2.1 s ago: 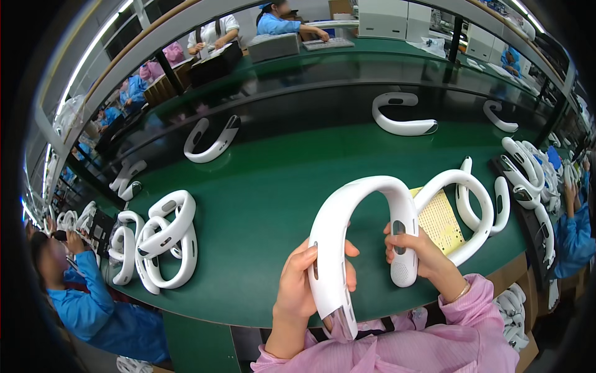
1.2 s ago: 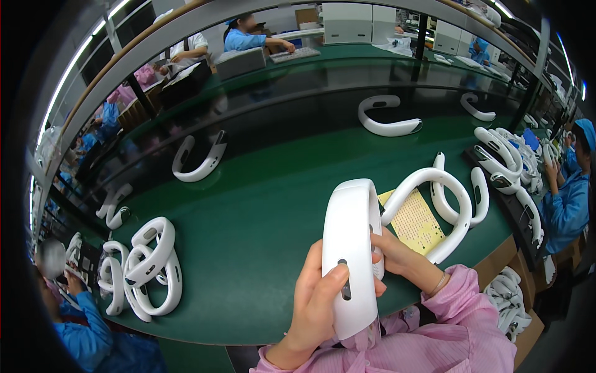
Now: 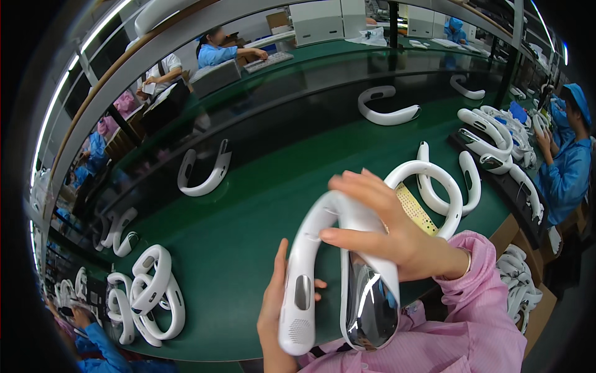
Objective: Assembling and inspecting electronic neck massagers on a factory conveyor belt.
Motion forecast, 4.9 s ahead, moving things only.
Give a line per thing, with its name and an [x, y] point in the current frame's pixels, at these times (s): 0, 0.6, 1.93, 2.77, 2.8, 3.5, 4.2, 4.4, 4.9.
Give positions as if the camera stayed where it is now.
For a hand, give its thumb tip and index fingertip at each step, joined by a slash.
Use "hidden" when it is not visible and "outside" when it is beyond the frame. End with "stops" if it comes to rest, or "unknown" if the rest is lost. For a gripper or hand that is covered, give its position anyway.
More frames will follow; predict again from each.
white U-shaped neck massager: [331, 207] [309, 291] [404, 97] stops
white U-shaped neck massager: [202, 186] [202, 186] [264, 174] [279, 216] [278, 217] [287, 206] [297, 208] [307, 198] [300, 223]
left hand: [277, 262]/[297, 250] [238, 288]/[255, 256] [237, 168]/[239, 171] [242, 284]/[267, 257] [243, 285]/[266, 259] [248, 271]/[280, 250] [269, 270]/[298, 256] [251, 280]/[259, 251] [282, 258]/[268, 246]
right hand: [351, 257]/[327, 233] [378, 191]/[359, 199] [364, 157]/[355, 128] [358, 260]/[355, 239] [359, 261]/[356, 238] [362, 251]/[361, 239] [357, 250]/[351, 236] [373, 241]/[369, 221] [383, 275]/[356, 235]

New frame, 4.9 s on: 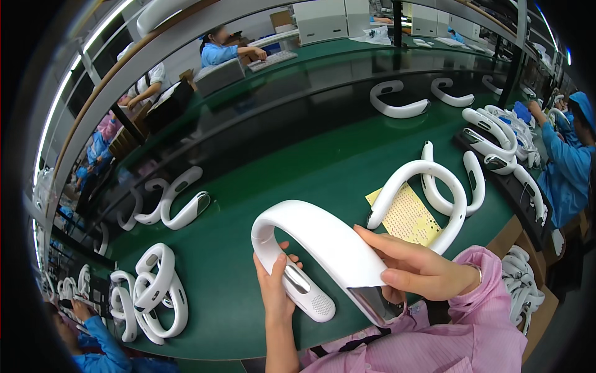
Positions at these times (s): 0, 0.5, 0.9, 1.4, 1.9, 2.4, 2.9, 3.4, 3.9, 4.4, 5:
white U-shaped neck massager: [303, 222] [350, 233] [343, 263] [324, 289] [303, 155] [310, 131] stops
white U-shaped neck massager: [171, 216] [171, 216] [171, 216] [171, 216] [171, 216] [252, 165] [292, 190] [286, 210] [299, 216] [310, 200] [297, 235]
left hand: [284, 255]/[270, 243] [267, 286]/[295, 251] [280, 283]/[270, 247] [240, 239]/[280, 245] [236, 207]/[220, 191] [296, 190]/[274, 182] [264, 270]/[297, 246] [263, 270]/[295, 253] [293, 261]/[308, 251] [278, 264]/[301, 250] [294, 248]/[299, 238]
right hand: [383, 274]/[358, 234] [386, 219]/[387, 184] [386, 194]/[380, 172] [364, 187]/[360, 189] [347, 119]/[347, 127] [315, 191]/[289, 173] [363, 230]/[360, 212] [355, 244]/[352, 231] [344, 246]/[338, 242] [351, 242]/[347, 234] [352, 279]/[323, 235]

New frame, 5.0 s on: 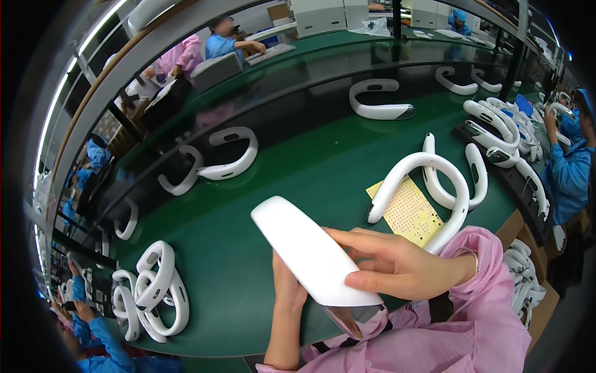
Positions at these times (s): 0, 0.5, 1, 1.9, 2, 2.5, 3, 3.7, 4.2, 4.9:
white U-shaped neck massager: [293, 233] [340, 203] [330, 263] [336, 106] stops
white U-shaped neck massager: [237, 167] [237, 167] [237, 167] [237, 167] [276, 115] [289, 160] [278, 214] [300, 222] [324, 192] [346, 190]
left hand: [292, 244]/[298, 233] [254, 272]/[291, 246] [267, 248]/[274, 225] [274, 165]/[265, 144] [281, 158]/[273, 145] [246, 250]/[291, 237] [256, 279]/[282, 270] [301, 286]/[316, 255] [248, 275]/[278, 259] [269, 256]/[298, 244]
right hand: [350, 278]/[320, 233] [380, 228]/[380, 192] [383, 166]/[369, 177] [360, 119]/[359, 132] [355, 139]/[350, 142] [378, 211]/[370, 199] [373, 234]/[366, 223] [359, 230]/[346, 225] [378, 236]/[368, 218] [364, 245]/[349, 201]

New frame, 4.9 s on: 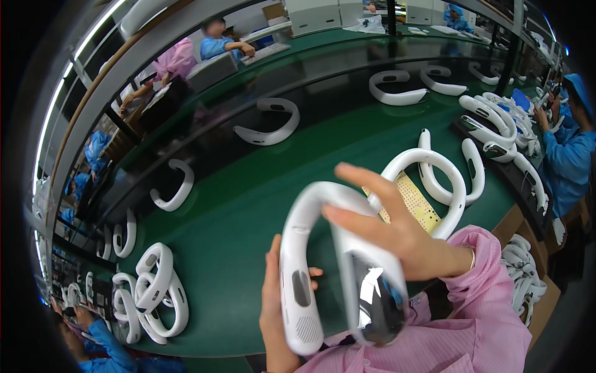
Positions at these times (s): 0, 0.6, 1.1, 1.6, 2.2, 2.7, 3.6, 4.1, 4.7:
white U-shaped neck massager: [324, 196] [315, 268] [327, 201] [424, 82] stops
white U-shaped neck massager: [277, 135] [277, 135] [277, 135] [315, 109] [249, 143] [269, 198] [274, 204] [278, 172] [271, 223]
left hand: [265, 255]/[294, 243] [243, 269]/[268, 240] [272, 183]/[289, 179] [307, 132]/[302, 120] [236, 249]/[269, 219] [235, 286]/[254, 258] [275, 273]/[285, 257] [265, 278]/[245, 240] [285, 249]/[280, 233]
right hand: [354, 246]/[337, 203] [378, 167]/[363, 180] [365, 137]/[367, 138] [384, 120]/[380, 127] [382, 213]/[360, 204] [370, 246]/[357, 232] [357, 213]/[336, 227] [381, 210]/[361, 203] [355, 299]/[323, 234]

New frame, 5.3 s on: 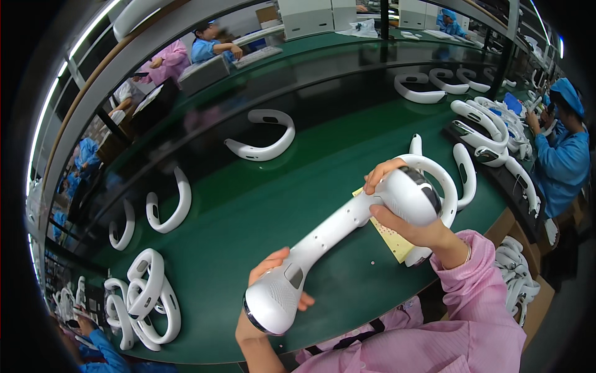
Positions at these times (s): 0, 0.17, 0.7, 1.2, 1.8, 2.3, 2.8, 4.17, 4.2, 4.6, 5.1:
white U-shaped neck massager: [331, 231] [334, 236] [326, 273] [353, 104] [407, 68] stops
white U-shaped neck massager: [271, 150] [271, 150] [271, 150] [305, 133] [309, 108] [264, 207] [273, 222] [245, 246] [248, 242] [290, 209] [294, 297]
left hand: [282, 295]/[282, 249] [293, 307]/[267, 251] [240, 215]/[283, 218] [294, 150]/[288, 130] [233, 205]/[290, 196] [237, 290]/[268, 267] [260, 285]/[286, 254] [270, 253]/[272, 238] [271, 252]/[274, 238] [261, 289]/[258, 270] [194, 254]/[249, 249]
right hand: [372, 216]/[374, 180] [373, 210]/[373, 174] [362, 176]/[359, 182] [382, 99]/[378, 111] [375, 183]/[365, 170] [355, 242]/[349, 228] [336, 245]/[327, 247] [325, 302]/[293, 251] [322, 299]/[291, 249] [353, 236]/[346, 183] [348, 167]/[338, 175]

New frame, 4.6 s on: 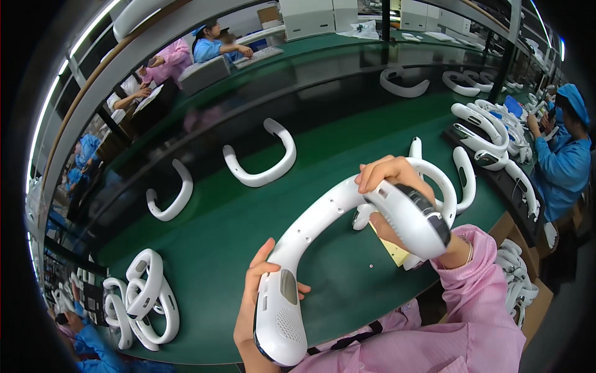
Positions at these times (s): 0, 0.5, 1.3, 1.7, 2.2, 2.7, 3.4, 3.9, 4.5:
white U-shaped neck massager: [324, 210] [323, 287] [354, 116] [368, 118] stops
white U-shaped neck massager: [270, 174] [270, 174] [311, 151] [292, 112] [262, 223] [266, 218] [298, 215] [266, 226] [280, 224]
left hand: [282, 283]/[277, 266] [216, 250]/[268, 245] [297, 168]/[290, 160] [207, 182]/[265, 194] [232, 301]/[266, 257] [241, 284]/[267, 258] [288, 305]/[300, 271] [261, 261]/[247, 246] [284, 255]/[286, 244]
right hand: [370, 234]/[367, 187] [368, 172]/[355, 179] [381, 118]/[384, 124] [368, 190]/[366, 152] [355, 243]/[341, 243] [358, 236]/[345, 239] [343, 232]/[331, 238] [363, 276]/[351, 225] [329, 283]/[304, 241]

